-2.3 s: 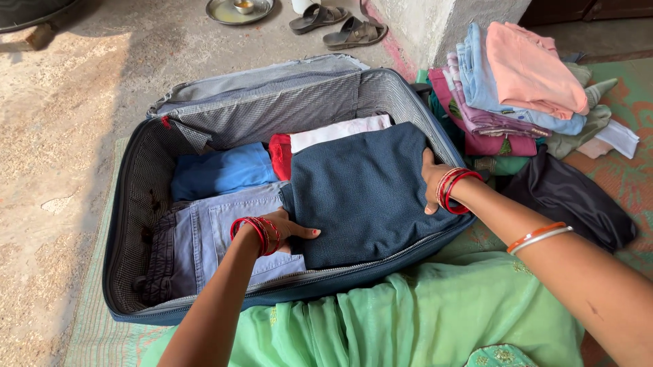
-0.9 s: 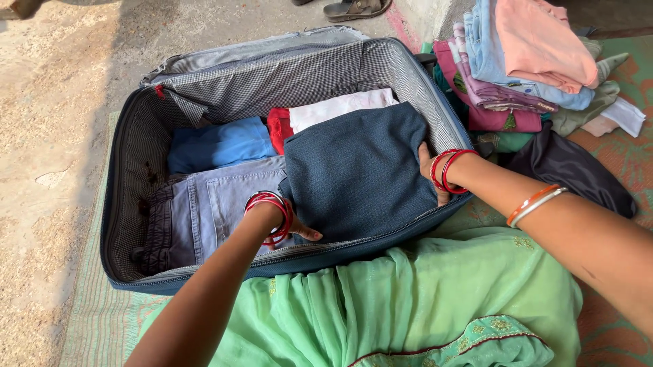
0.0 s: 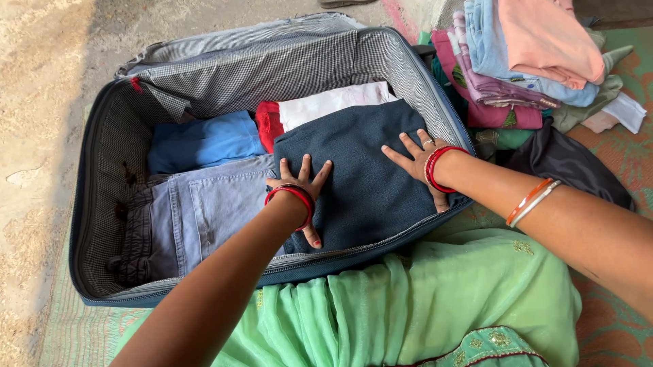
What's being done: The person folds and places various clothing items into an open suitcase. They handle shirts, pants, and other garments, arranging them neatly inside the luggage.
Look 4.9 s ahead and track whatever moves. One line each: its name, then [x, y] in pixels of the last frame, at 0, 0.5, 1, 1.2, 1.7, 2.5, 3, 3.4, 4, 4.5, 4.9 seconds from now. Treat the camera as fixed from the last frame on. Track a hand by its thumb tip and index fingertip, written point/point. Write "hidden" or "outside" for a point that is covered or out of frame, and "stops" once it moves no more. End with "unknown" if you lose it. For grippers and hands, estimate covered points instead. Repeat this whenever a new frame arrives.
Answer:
folded navy blue garment: [357, 173] [357, 173] [355, 171] [350, 177] [360, 155] [361, 181] [361, 184] [361, 187] [363, 178] stops
left hand: [316, 251]/[331, 164] [321, 248]/[334, 160] [314, 245]/[333, 162] [304, 250]/[329, 167] [306, 254]/[329, 166] [322, 193]/[315, 131] [324, 201]/[322, 139] [323, 202]/[319, 139] [324, 194]/[316, 141] [394, 148]/[381, 123] [503, 147]/[498, 127]
right hand: [445, 215]/[382, 149] [443, 219]/[385, 147] [429, 216]/[383, 145] [392, 230]/[344, 158] [375, 242]/[332, 162] [379, 171]/[358, 111] [385, 186]/[367, 117] [381, 186]/[367, 115] [386, 184]/[367, 131] [430, 134]/[425, 101] [518, 142]/[512, 116]

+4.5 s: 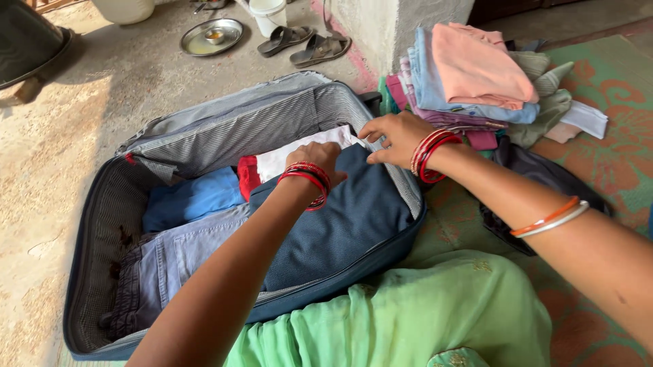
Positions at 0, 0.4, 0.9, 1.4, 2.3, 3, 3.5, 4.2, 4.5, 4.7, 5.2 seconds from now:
dark grey garment: [541, 181] [541, 181] [541, 181] [541, 181] [541, 181] [543, 199] [545, 192] [544, 168] [555, 150] [542, 146] [517, 85]
left hand: [345, 178]/[332, 157] [436, 164]/[431, 147] [487, 173]/[485, 156] [508, 166]/[502, 150] [560, 186]/[541, 170] [542, 196]/[528, 184] [534, 182]/[521, 172] [516, 160]/[504, 149] [510, 139]/[498, 133] [494, 129]/[478, 128] [449, 92]/[427, 145]
right hand: [370, 162]/[362, 134] [445, 158]/[439, 136] [508, 168]/[504, 145] [539, 159]/[533, 144] [576, 196]/[605, 196] [577, 186]/[590, 219] [585, 171]/[611, 207] [560, 147]/[585, 134] [587, 114]/[619, 86] [581, 98]/[624, 52] [571, 7]/outside

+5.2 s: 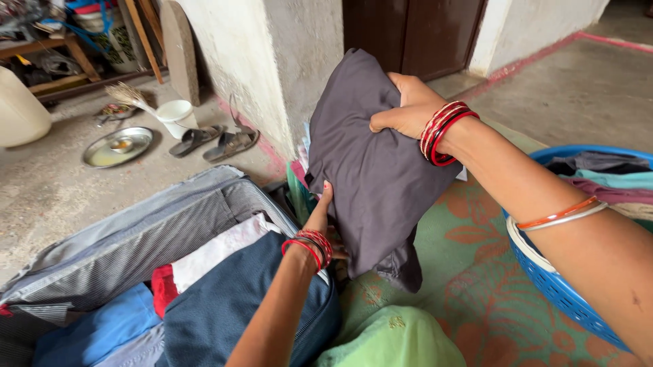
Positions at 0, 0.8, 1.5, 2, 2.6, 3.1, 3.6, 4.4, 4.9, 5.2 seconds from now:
dark grey garment: [375, 168] [306, 137] [185, 152] [146, 178] [143, 188] [126, 160] [108, 167] [69, 152] [71, 166] [102, 197]
left hand: [328, 182]/[330, 224] [291, 198]/[290, 204] [285, 164]/[294, 153] [240, 172]/[234, 161] [208, 206]/[193, 195] [195, 273]/[198, 263] [159, 286]/[181, 287] [155, 218]/[167, 211] [21, 266]/[66, 216] outside/[44, 229]
right hand: [371, 126]/[366, 93] [320, 63]/[337, 20] [216, 65]/[255, 43] [210, 79]/[215, 100] [174, 109]/[218, 112] [139, 73]/[193, 60] [101, 89]/[150, 61] [36, 79]/[100, 55] [75, 80]/[124, 85] [140, 112]/[162, 114]

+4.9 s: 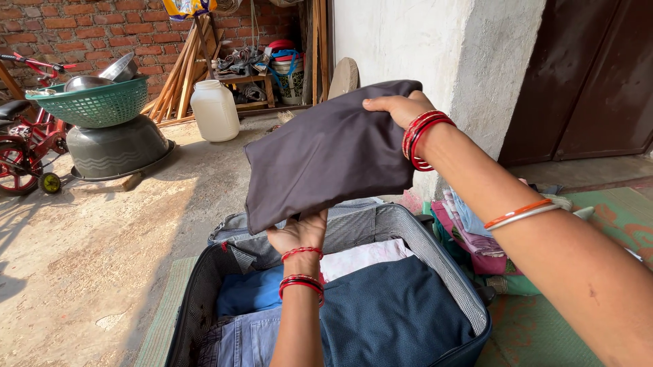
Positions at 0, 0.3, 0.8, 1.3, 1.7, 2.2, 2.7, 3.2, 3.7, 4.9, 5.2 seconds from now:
dark grey garment: [332, 155] [347, 179] [349, 201] [315, 225] [286, 239] [278, 241] [278, 266] [276, 282] [272, 282] [267, 285] [267, 285]
left hand: [265, 212]/[292, 188] [232, 212]/[287, 192] [293, 199]/[301, 213] [270, 228]/[256, 223] [242, 240]/[234, 230] [232, 247]/[227, 234] [229, 278]/[226, 265] [224, 277]/[213, 280] [220, 274]/[209, 270] [270, 282]/[251, 269] [271, 283]/[252, 270]
right hand: [368, 102]/[379, 109] [393, 129]/[393, 133] [388, 155]/[393, 148] [355, 187]/[352, 174] [331, 202]/[343, 185] [313, 228]/[322, 209] [305, 257]/[311, 245] [302, 261]/[326, 260] [296, 260]/[316, 254] [281, 291]/[284, 263] [280, 292]/[284, 263]

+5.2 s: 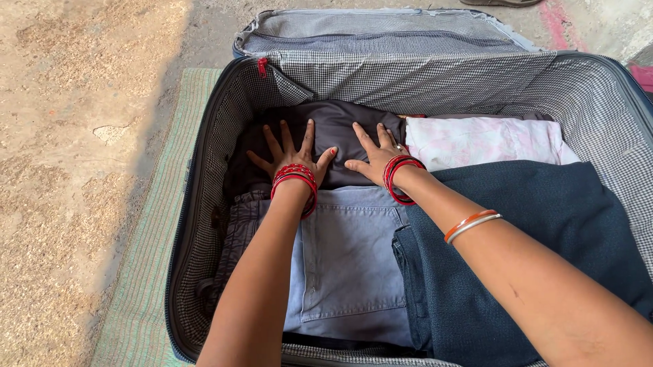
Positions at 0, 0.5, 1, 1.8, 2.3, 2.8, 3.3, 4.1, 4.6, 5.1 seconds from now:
dark grey garment: [321, 143] [322, 142] [281, 127] stops
left hand: [337, 150]/[309, 121] [337, 150]/[310, 123] [329, 167]/[308, 138] [398, 143]/[372, 93] [559, 150]/[534, 79] outside outside outside outside outside
right hand: [345, 164]/[356, 123] [345, 163]/[355, 122] [363, 165]/[365, 132] [484, 133]/[465, 102] outside/[635, 102] outside outside outside outside outside

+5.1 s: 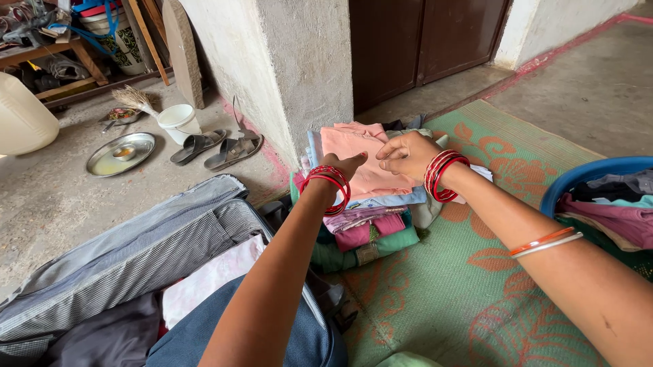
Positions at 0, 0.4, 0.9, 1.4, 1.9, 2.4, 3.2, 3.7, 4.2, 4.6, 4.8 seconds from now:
folded peach garment: [362, 158] [362, 158] [364, 148] [384, 141] [386, 148] [392, 135] [391, 163] [383, 225] [339, 300] [267, 359] outside
left hand: [366, 154]/[338, 165] [363, 163]/[341, 174] [357, 162]/[353, 173] [367, 131]/[379, 133] [377, 152]/[382, 157] [371, 169]/[375, 163] [333, 139]/[353, 134] [273, 170]/[311, 156] [216, 217]/[280, 205] [147, 254]/[238, 237] [102, 279]/[204, 257]
right hand: [381, 166]/[378, 160] [381, 165]/[376, 159] [381, 173]/[378, 171] [411, 138]/[382, 174] [405, 129]/[400, 136] [400, 121]/[395, 120] [430, 138]/[422, 131] [439, 177]/[424, 167] [401, 205]/[390, 201] [344, 239]/[339, 222] [313, 243]/[315, 229]

